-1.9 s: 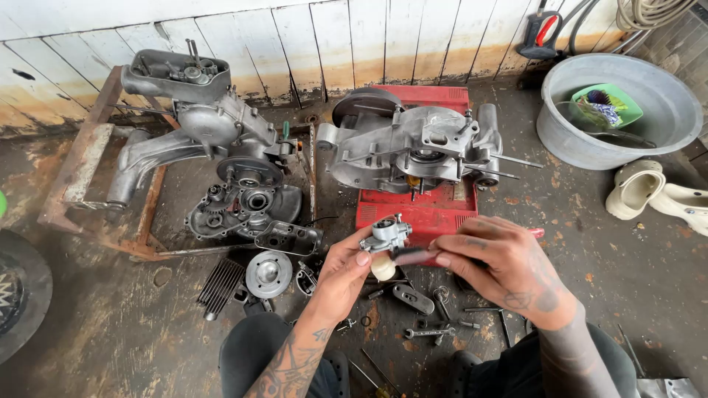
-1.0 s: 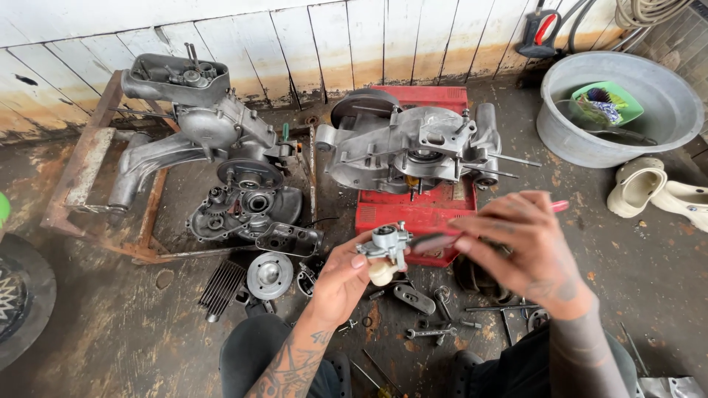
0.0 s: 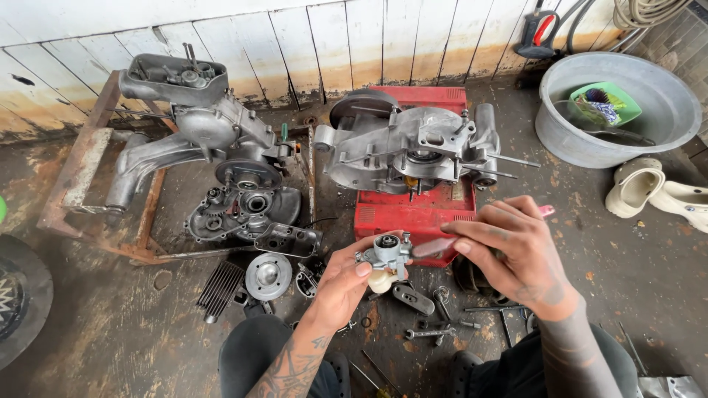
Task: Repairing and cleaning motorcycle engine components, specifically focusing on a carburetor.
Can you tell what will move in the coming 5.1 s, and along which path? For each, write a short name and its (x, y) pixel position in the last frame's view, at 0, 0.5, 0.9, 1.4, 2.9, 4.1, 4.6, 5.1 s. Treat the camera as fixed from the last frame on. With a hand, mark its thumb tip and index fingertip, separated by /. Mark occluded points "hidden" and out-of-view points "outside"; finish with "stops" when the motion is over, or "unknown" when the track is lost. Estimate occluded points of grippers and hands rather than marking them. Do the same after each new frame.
small silver carburetor with white float: (386, 255) (389, 255) (390, 250) (394, 249) (399, 259) (393, 248) (407, 256) (411, 261)
red toothbrush with dark bristles: (481, 230) (485, 230) (483, 227) (481, 231) (503, 224) (492, 220) (457, 234) (463, 232)
left hand: (369, 270)/(396, 236) (375, 271)/(399, 234) (383, 268)/(397, 230) (398, 289)/(399, 234) (411, 294)/(403, 239) (390, 277)/(396, 230) (381, 255)/(409, 247) (383, 254)/(414, 251)
right hand: (453, 246)/(446, 227) (455, 248)/(447, 229) (449, 247)/(443, 222) (447, 249)/(438, 228) (467, 243)/(463, 223) (477, 224)/(473, 216) (436, 242)/(421, 241) (440, 243)/(430, 245)

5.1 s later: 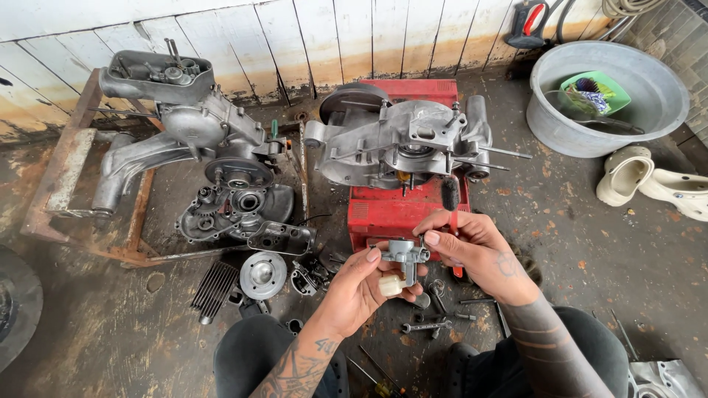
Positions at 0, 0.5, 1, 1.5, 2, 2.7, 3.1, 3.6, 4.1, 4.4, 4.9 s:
small silver carburetor with white float: (403, 258) (399, 259) (397, 258) (388, 248) (389, 247) (384, 238) (381, 237) (386, 246) (399, 260) (409, 270) (411, 280)
red toothbrush with dark bristles: (454, 227) (457, 228) (454, 237) (444, 245) (445, 240) (449, 234) (460, 231) (492, 211) (470, 230) (477, 230) (466, 240)
left hand: (375, 251)/(406, 247) (378, 260)/(400, 247) (377, 259)/(397, 244) (363, 243)/(387, 235) (367, 245)/(387, 235) (388, 264)/(385, 219) (384, 261)/(381, 217) (388, 271)/(383, 234) (407, 285)/(399, 245) (415, 291)/(408, 254) (421, 302)/(417, 262)
right hand: (431, 238)/(421, 240) (430, 242)/(420, 243) (427, 252)/(418, 249) (420, 260)/(426, 256) (418, 252)/(406, 230) (431, 242)/(407, 236) (428, 252)/(419, 224) (460, 223)/(468, 212) (436, 250)/(440, 230) (435, 251)/(442, 232) (432, 268)/(433, 247)

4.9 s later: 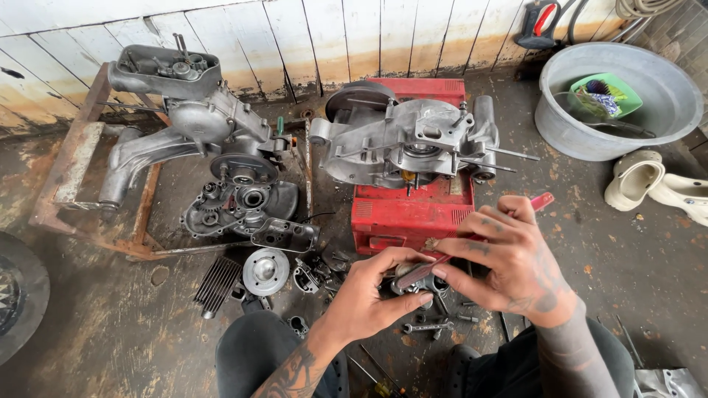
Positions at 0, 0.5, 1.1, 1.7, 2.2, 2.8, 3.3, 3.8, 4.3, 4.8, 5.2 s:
small silver carburetor with white float: (416, 280) (422, 281) (414, 270) (408, 256) (405, 253) (403, 254) (404, 254) (403, 260) (405, 259) (407, 267) (402, 256)
red toothbrush with dark bristles: (473, 241) (487, 233) (494, 239) (498, 239) (503, 218) (498, 218) (476, 236) (486, 227) (485, 224) (485, 228) (497, 230)
left hand: (426, 302)/(423, 262) (424, 304)/(421, 263) (415, 294)/(415, 256) (405, 281)/(401, 246) (405, 280)/(395, 245) (404, 281)/(394, 244) (405, 281)/(394, 246) (401, 287)/(395, 247) (413, 286)/(400, 246) (416, 290)/(404, 250) (409, 282)/(396, 246)
right hand: (438, 268)/(439, 248) (457, 261)/(453, 245) (471, 269)/(465, 247) (468, 271)/(462, 246) (478, 240)/(478, 220) (470, 237)/(470, 221) (450, 259)/(450, 241) (463, 241)/(459, 229) (458, 237)/(460, 229) (450, 243)/(455, 230) (457, 252)/(459, 230)

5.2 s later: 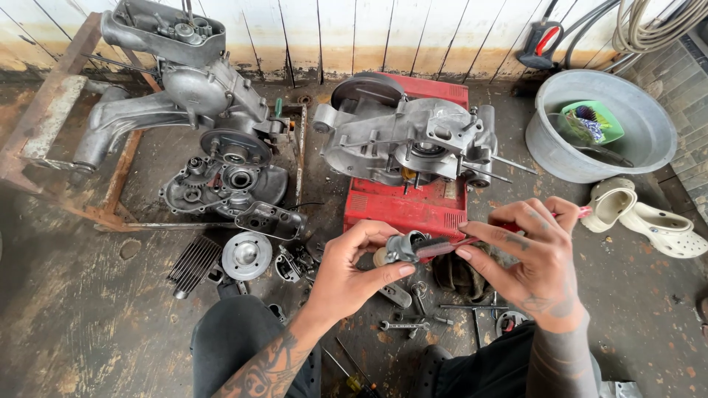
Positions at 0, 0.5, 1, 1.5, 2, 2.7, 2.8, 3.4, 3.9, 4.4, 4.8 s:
small silver carburetor with white float: (403, 249) (396, 248) (401, 251) (404, 256) (398, 251) (392, 244) stops
red toothbrush with dark bristles: (501, 231) (504, 230) (507, 228) (513, 227) (520, 224) (501, 229) (483, 236) (482, 233) (499, 227) stops
left hand: (408, 274)/(398, 238) (403, 271)/(398, 238) (406, 277)/(401, 237) (411, 283)/(397, 242) (401, 278)/(394, 237) (382, 257)/(384, 230) (382, 255)/(385, 229) (372, 242)/(389, 227) (368, 245)/(388, 232) stops
right hand: (459, 249)/(463, 228) (458, 248)/(461, 225) (467, 236)/(467, 220) (474, 241)/(476, 224) (473, 236)/(480, 216) (476, 248)/(473, 230) (454, 258)/(453, 236) (453, 252)/(455, 233) (470, 239)/(470, 223) stops

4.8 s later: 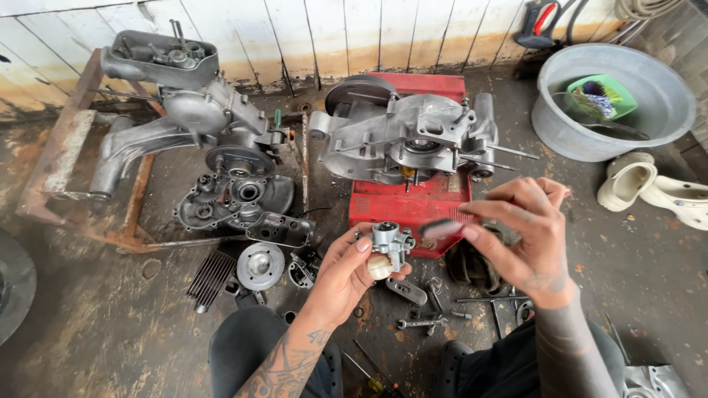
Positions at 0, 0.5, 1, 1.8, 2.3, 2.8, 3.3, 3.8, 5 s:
red toothbrush with dark bristles: (492, 213) (494, 219) (505, 219) (510, 220) (514, 220) (518, 219) (520, 212) (499, 224) (470, 229)
left hand: (365, 243)/(381, 232) (377, 252)/(386, 230) (392, 271)/(384, 236) (391, 274)/(385, 237) (391, 276)/(379, 236) (389, 279)/(377, 238) (380, 273)/(368, 235) (367, 258)/(375, 229) (395, 266)/(392, 231)
right hand: (460, 232)/(462, 211) (462, 234)/(462, 217) (464, 235)/(466, 216) (466, 237)/(470, 217) (472, 241)/(474, 219) (476, 237)/(479, 215) (470, 230)/(476, 206) (455, 244)/(458, 222) (458, 224)/(455, 242)

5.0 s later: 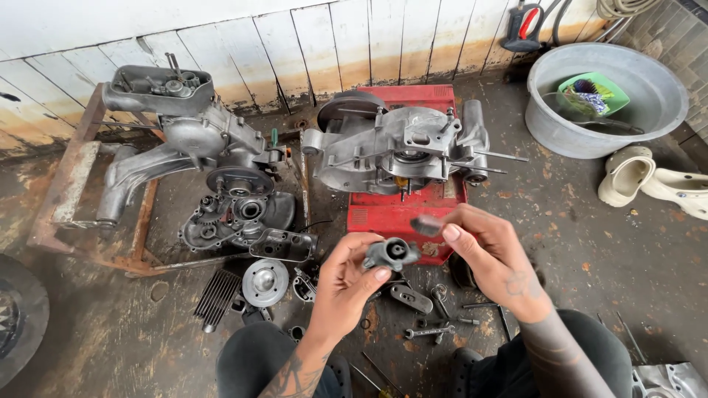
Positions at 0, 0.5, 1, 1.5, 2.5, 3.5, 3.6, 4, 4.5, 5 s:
small silver carburetor with white float: (391, 254) (395, 256) (386, 253) (379, 255) (381, 265) (381, 268) (374, 262) (369, 249) (376, 266) (373, 250)
red toothbrush with dark bristles: (459, 233) (433, 249) (431, 240) (446, 237) (461, 237) (465, 234) (467, 232) (485, 244) (482, 241) (495, 253)
left hand: (390, 275)/(385, 240) (392, 270)/(395, 246) (381, 264)/(393, 239) (365, 260)/(383, 235) (366, 264)/(391, 246) (366, 268)/(382, 249) (360, 259)/(383, 243) (360, 256)/(370, 229) (367, 270)/(381, 242) (370, 268)/(365, 229)
right hand: (447, 229)/(446, 247) (404, 273)/(402, 255) (401, 270)/(401, 244) (427, 251)/(424, 248) (437, 255)/(432, 242) (437, 255)/(433, 234) (440, 250)/(437, 232) (445, 245)/(450, 238) (447, 251)/(441, 233) (454, 249)/(453, 236)

